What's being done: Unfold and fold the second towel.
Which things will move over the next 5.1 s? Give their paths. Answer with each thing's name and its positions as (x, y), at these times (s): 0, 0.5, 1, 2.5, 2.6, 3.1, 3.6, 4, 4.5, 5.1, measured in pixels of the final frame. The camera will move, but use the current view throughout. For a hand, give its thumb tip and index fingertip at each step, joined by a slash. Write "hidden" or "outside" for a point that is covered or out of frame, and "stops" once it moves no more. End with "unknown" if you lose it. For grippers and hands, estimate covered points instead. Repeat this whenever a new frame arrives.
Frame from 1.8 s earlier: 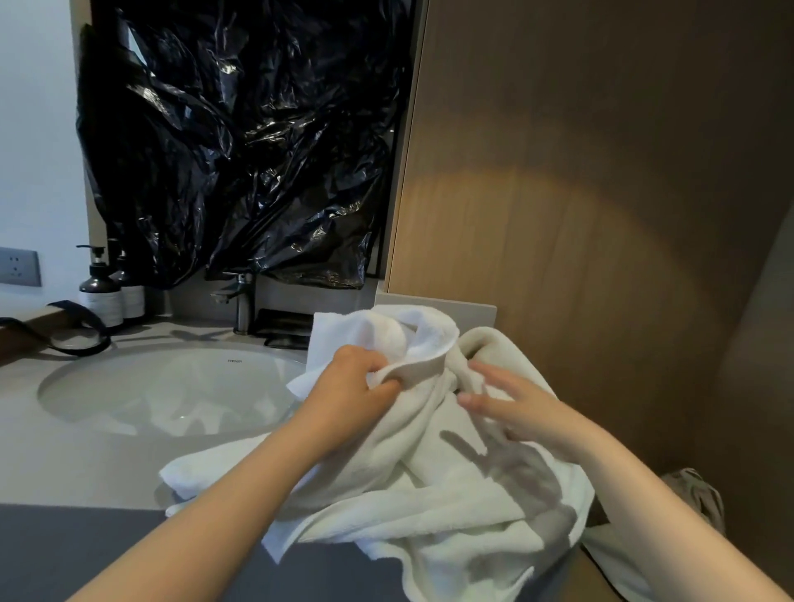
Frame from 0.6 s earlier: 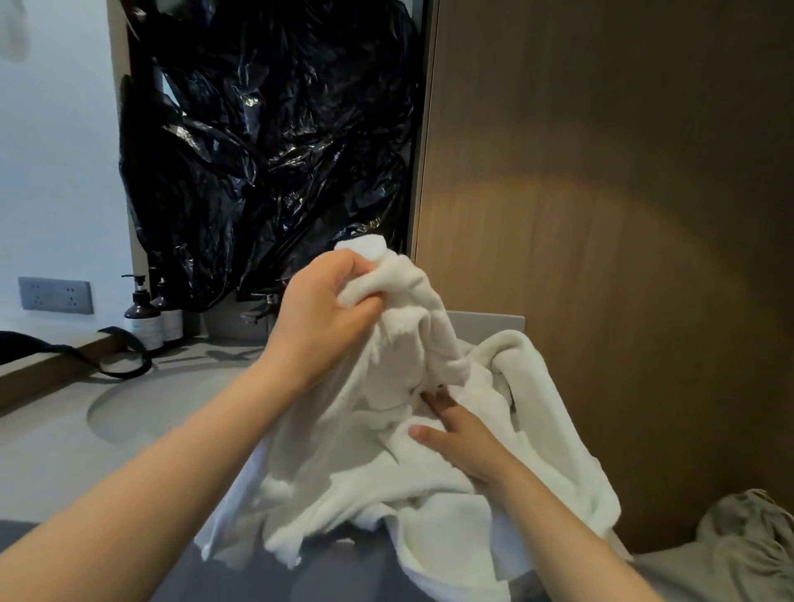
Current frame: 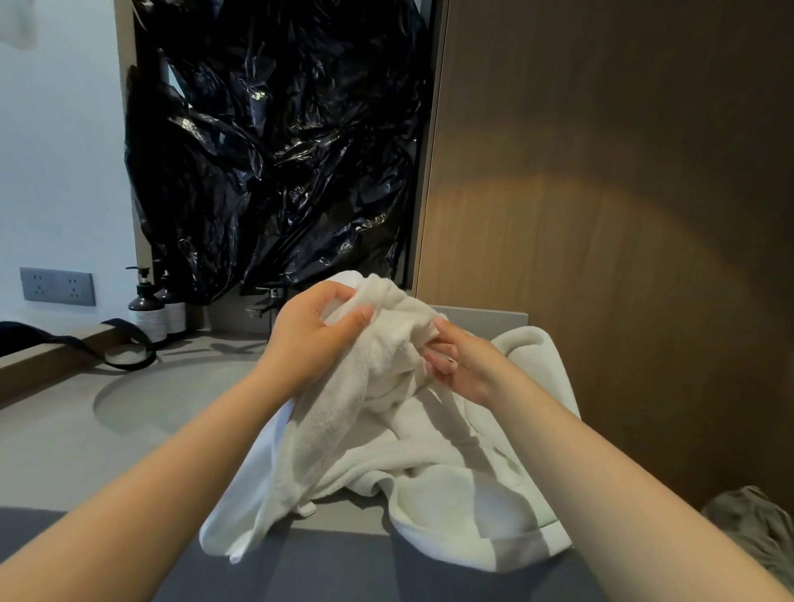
white terry hand towel: (366, 379) (351, 320) (384, 289) (431, 436) (439, 441) (418, 466) (440, 429) (445, 435) (461, 502) (432, 498)
bluish-white towel: (254, 478) (264, 476) (292, 422) stops
left hand: (368, 304)/(364, 302) (331, 319)/(299, 354) (352, 231)/(343, 217) (362, 430)/(371, 441) (392, 424)/(411, 430) (366, 418)/(369, 452) (351, 409)/(319, 437) (327, 294)/(318, 322) (466, 379)/(451, 393) (359, 342)/(354, 354)
right hand: (429, 322)/(423, 335) (404, 186)/(404, 173) (482, 99)/(474, 93) (516, 389)/(525, 374) (476, 408)/(471, 388) (406, 397)/(409, 405) (524, 318)/(536, 337) (533, 293)/(566, 335) (478, 348)/(478, 368) (502, 369)/(516, 401)

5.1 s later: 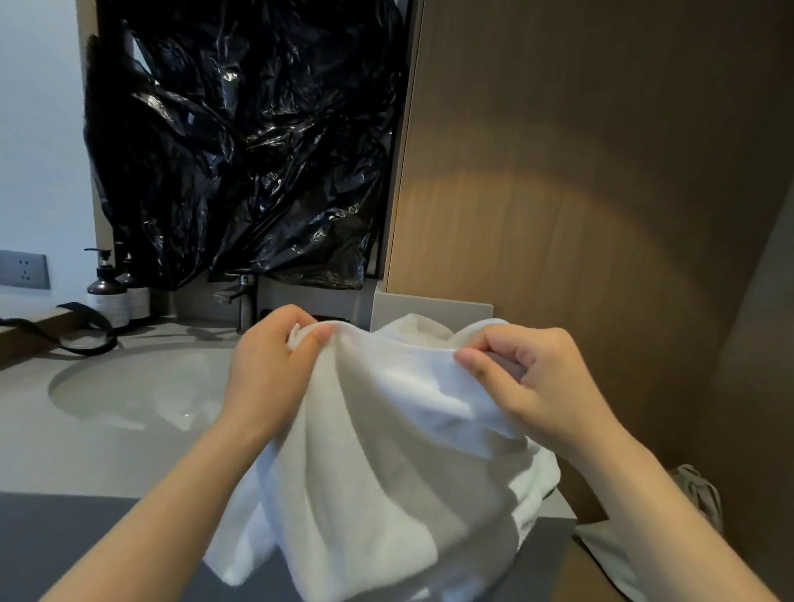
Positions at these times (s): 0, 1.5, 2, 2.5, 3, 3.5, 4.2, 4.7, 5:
white terry hand towel: (391, 465) (415, 487) (403, 474) (425, 438) (451, 389) (416, 392) (398, 436) (395, 459) (403, 474)
left hand: (326, 324)/(321, 335) (415, 346)/(410, 367) (350, 294)/(355, 309) (361, 273)/(367, 292) (381, 196)/(384, 226) (402, 292)/(385, 270) (397, 359)/(394, 384) (410, 396)/(428, 392) (415, 398)/(439, 407)
right hand: (458, 347)/(470, 376) (452, 344)/(473, 372) (517, 347)/(515, 345) (567, 271)/(540, 275) (616, 204)/(596, 200) (495, 292)/(479, 281) (441, 376)/(441, 376) (428, 400)/(425, 401) (432, 398)/(434, 399)

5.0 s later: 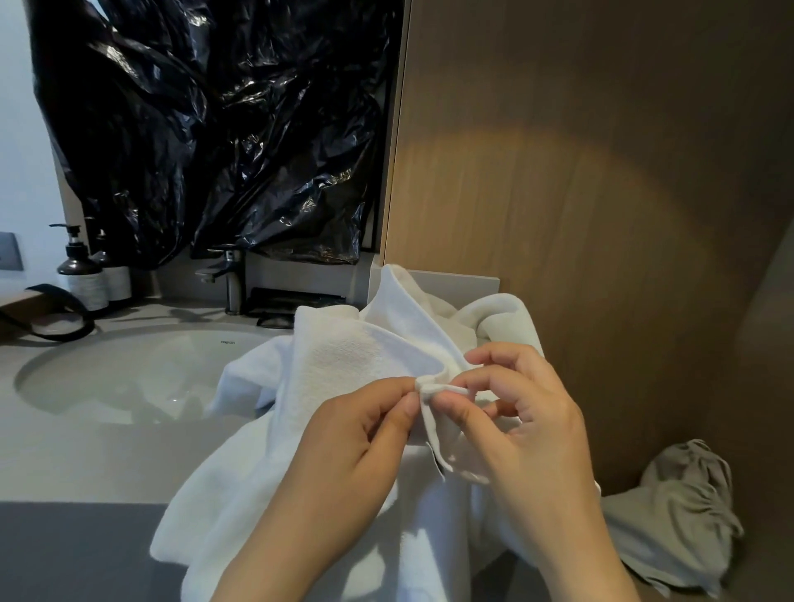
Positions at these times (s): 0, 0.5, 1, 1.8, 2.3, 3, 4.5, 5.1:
white terry hand towel: (403, 484) (389, 494) (404, 449) (365, 413) (441, 400) (471, 422) (429, 399) (431, 430)
left hand: (416, 392)/(446, 401) (395, 406)/(422, 417) (384, 282)/(409, 291) (300, 186)/(309, 212) (300, 178)/(307, 204) (253, 120)/(266, 158) (284, 233)/(297, 253) (418, 244)/(434, 249)
right hand: (437, 393)/(440, 392) (422, 393)/(415, 401) (422, 313)/(427, 342) (459, 367)/(489, 393) (574, 239)/(594, 285) (679, 288)/(700, 291) (597, 281)/(590, 276) (454, 249)/(433, 239)

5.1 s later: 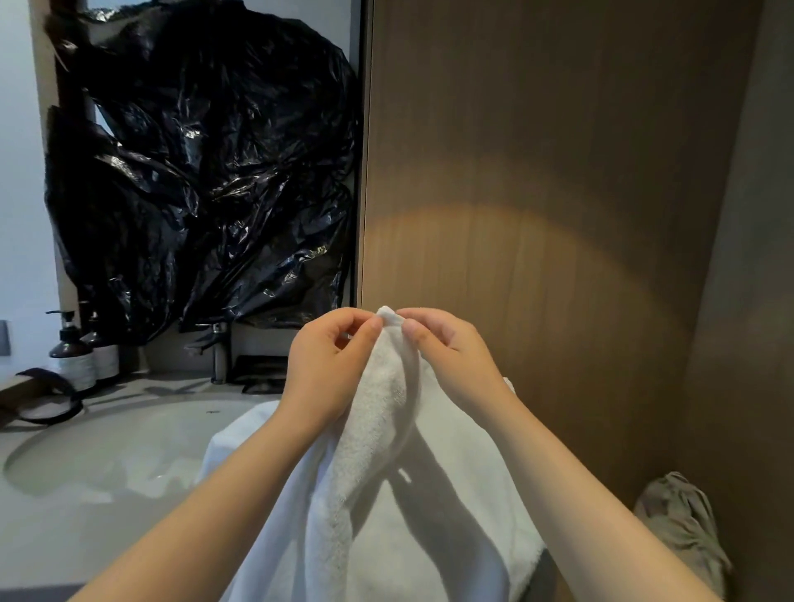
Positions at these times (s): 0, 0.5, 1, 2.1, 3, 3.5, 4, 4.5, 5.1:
white terry hand towel: (397, 478) (395, 506) (402, 514) (380, 483) (379, 506) (349, 521) (331, 543) (335, 515) (344, 509)
left hand: (377, 319)/(389, 322) (385, 400)/(378, 398) (395, 443)/(364, 468) (287, 328)/(199, 353) (323, 379)/(284, 397) (338, 385)/(297, 402) (300, 445)/(279, 454) (289, 368)/(288, 373) (291, 374)/(289, 362)
right hand: (407, 320)/(391, 313) (403, 341)/(406, 363) (459, 295)/(470, 335) (559, 242)/(567, 293) (504, 379)/(503, 388) (360, 394)/(349, 387) (374, 414)/(369, 423) (387, 388)/(381, 399) (394, 382)/(387, 396)

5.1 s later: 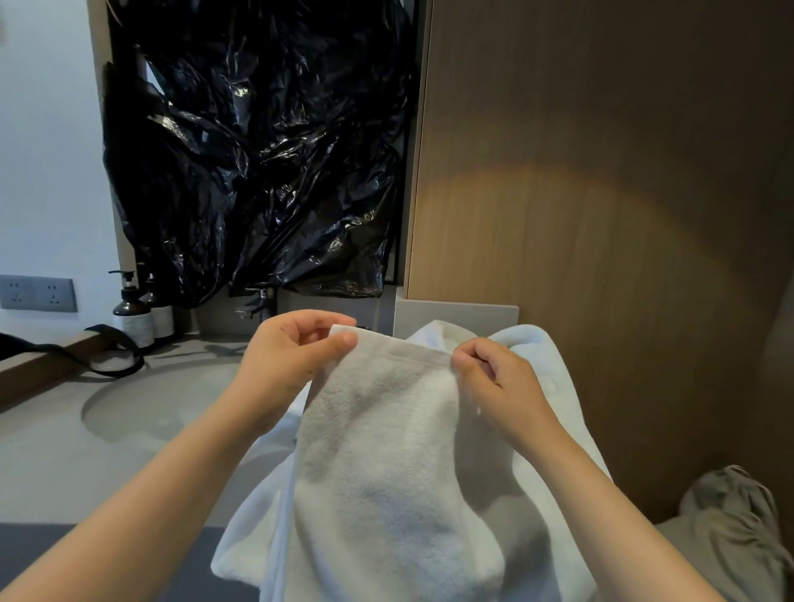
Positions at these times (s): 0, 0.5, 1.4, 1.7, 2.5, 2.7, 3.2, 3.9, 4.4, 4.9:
white terry hand towel: (409, 478) (419, 472) (490, 459) (491, 464) (465, 461) (465, 459) (454, 455) (470, 449) (459, 459) (480, 470)
left hand: (356, 339)/(353, 327) (386, 375)/(386, 368) (383, 423)/(378, 446) (362, 443)/(336, 471) (320, 438)/(317, 434) (327, 479)/(316, 465) (369, 394)/(357, 380) (459, 277)/(447, 314) (428, 255)/(411, 295) (382, 263)/(369, 300)
right hand: (458, 353)/(451, 367) (459, 306)/(451, 325) (579, 251)/(577, 286) (595, 252)/(587, 287) (581, 263)/(566, 287) (578, 266)/(566, 295) (524, 251)/(511, 277) (518, 284)/(500, 309) (506, 334)/(526, 377) (558, 374)/(595, 403)

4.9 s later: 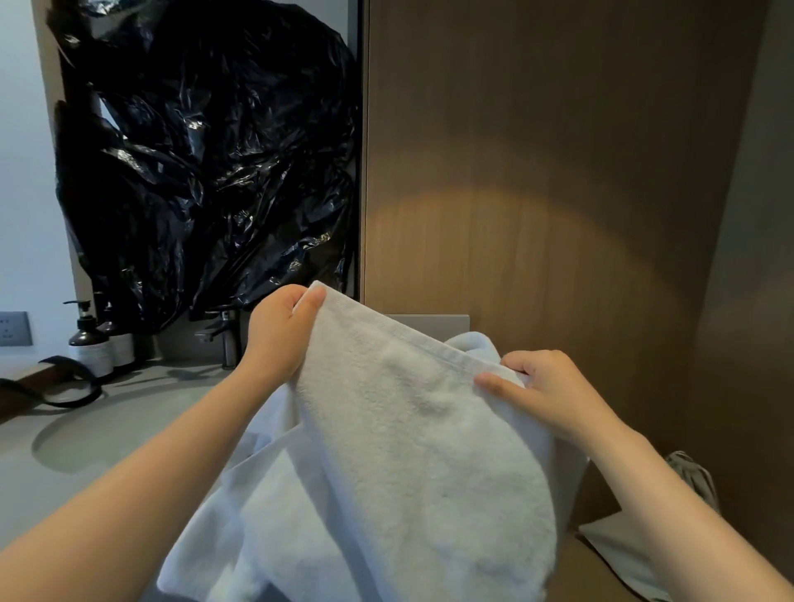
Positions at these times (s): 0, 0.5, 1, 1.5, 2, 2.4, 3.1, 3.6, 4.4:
white terry hand towel: (409, 465) (427, 453) (414, 432) (384, 443) (391, 449) (418, 478) (470, 533) (470, 576) (436, 586)
left hand: (317, 283)/(306, 316) (299, 239)/(301, 274) (276, 167)/(281, 216) (425, 254)/(416, 273) (376, 330)/(367, 337) (389, 397)/(372, 396) (307, 413)/(301, 419) (326, 414)/(335, 427) (429, 447)/(425, 430)
right hand: (476, 373)/(515, 397) (545, 342)/(586, 375) (562, 283)/(598, 316) (439, 278)/(421, 278) (428, 290)/(455, 328) (502, 295)/(517, 332) (614, 354)/(627, 402) (638, 417)/(646, 469) (469, 449)/(461, 478)

